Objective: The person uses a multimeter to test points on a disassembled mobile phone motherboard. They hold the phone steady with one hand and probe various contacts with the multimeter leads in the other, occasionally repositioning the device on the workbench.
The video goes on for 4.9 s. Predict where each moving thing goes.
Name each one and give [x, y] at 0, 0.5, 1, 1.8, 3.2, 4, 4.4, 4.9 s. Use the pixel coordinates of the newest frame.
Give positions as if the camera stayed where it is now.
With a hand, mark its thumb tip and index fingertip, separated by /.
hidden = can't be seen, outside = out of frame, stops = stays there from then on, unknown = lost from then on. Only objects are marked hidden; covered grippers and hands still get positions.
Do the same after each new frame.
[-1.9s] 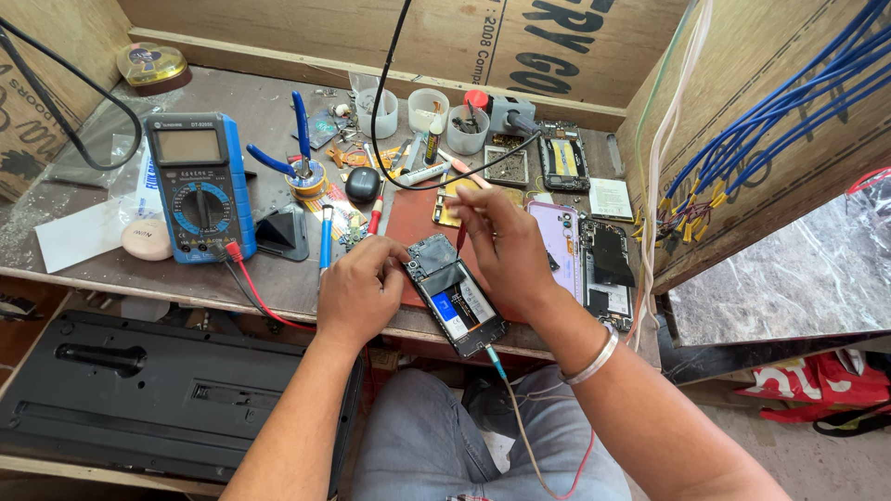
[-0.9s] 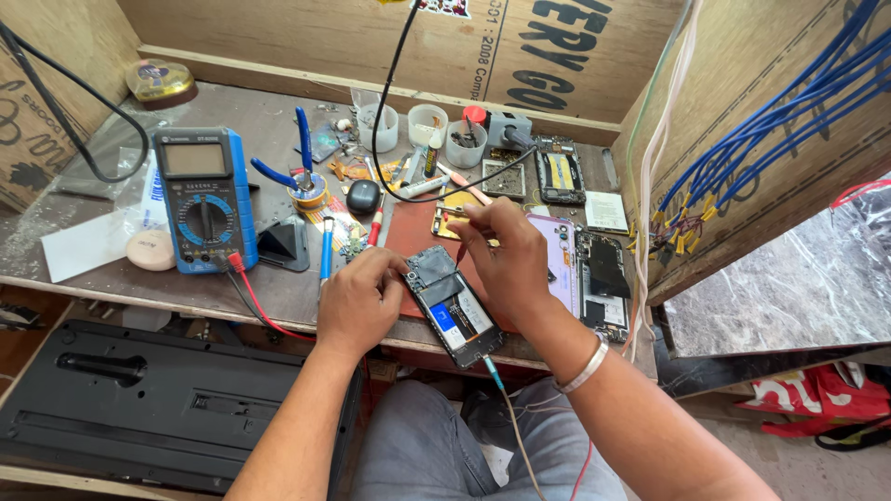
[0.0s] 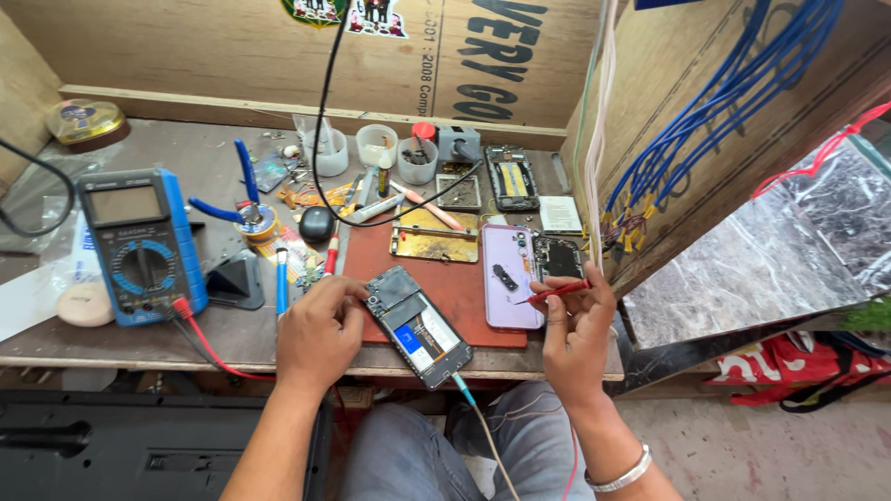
red multimeter probe: [554, 292] [550, 289] [561, 293] [373, 250] [369, 255] [372, 256] [360, 265] [346, 272]
opened black phone with blue-labelled battery: [416, 327] [420, 326] [418, 327] [400, 337] stops
left hand: [350, 300]/[358, 294] [354, 301]/[362, 295] [350, 301]/[360, 295] [325, 303]/[325, 269] [323, 304]/[324, 270] [325, 305]/[327, 270] [325, 303]/[327, 271] [337, 304]/[328, 271]
right hand: [552, 298]/[585, 264] [546, 298]/[572, 264] [555, 301]/[588, 270] [373, 261]/[383, 211] [372, 264]/[375, 223] [375, 263]/[379, 221] [360, 274]/[358, 233] [337, 250]/[342, 233]

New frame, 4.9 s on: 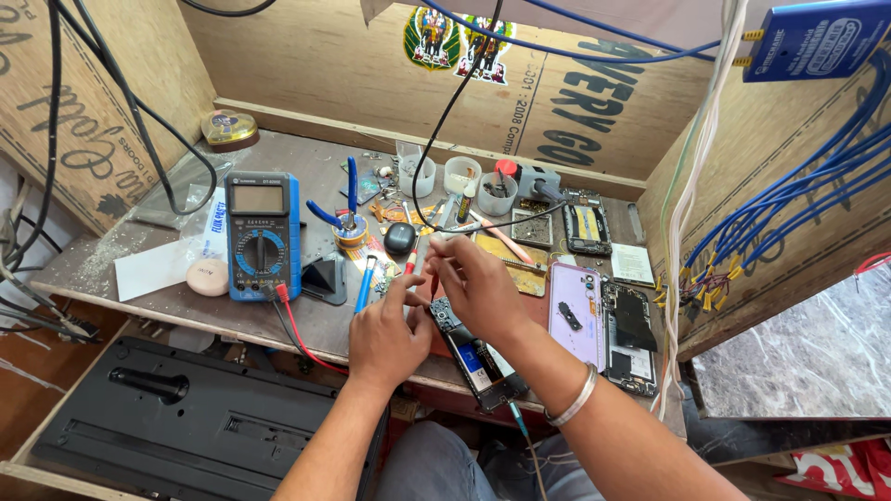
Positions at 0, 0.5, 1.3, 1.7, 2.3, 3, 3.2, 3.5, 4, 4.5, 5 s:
red multimeter probe: [434, 283] [430, 281] [431, 284] [430, 281] [530, 245] [635, 333] [631, 334] [631, 332] [591, 311] [500, 283] [490, 282]
opened black phone with blue-labelled battery: [472, 355] [472, 358] [471, 357] [471, 359] [479, 351] [490, 346] [489, 347] [489, 347] [481, 348] stops
left hand: [419, 311]/[418, 280] [426, 312]/[419, 279] [423, 312]/[409, 282] [428, 313]/[408, 276] [430, 312]/[417, 277] [447, 307]/[442, 287] [445, 308]/[441, 291] [446, 307]/[443, 293] [431, 310]/[435, 292] stops
right hand: [431, 261]/[437, 247] [420, 260]/[427, 248] [426, 261]/[439, 258] [427, 261]/[437, 252] [514, 266]/[549, 218] [628, 339]/[667, 310] [626, 339]/[661, 308] [623, 339]/[659, 308] [587, 316]/[623, 283] [499, 285]/[522, 251] [490, 281]/[511, 249]

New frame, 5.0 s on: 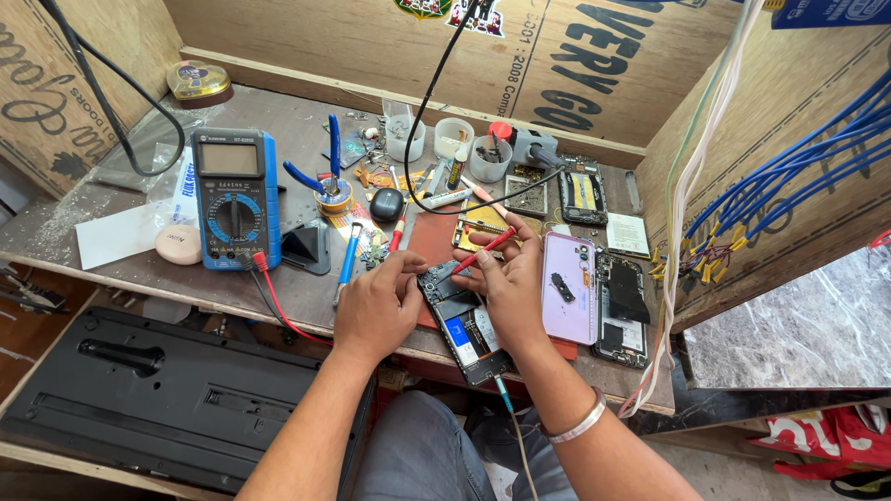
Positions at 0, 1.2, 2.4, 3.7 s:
red multimeter probe: [482, 252] [508, 247] [562, 279] [566, 321]
left hand: [413, 283]/[420, 263] [407, 278]/[414, 256] [444, 301]/[430, 275] [476, 388]/[468, 324]
right hand: [482, 251]/[504, 217] [503, 248]/[539, 216] [553, 285]/[598, 250] [557, 328]/[594, 288]

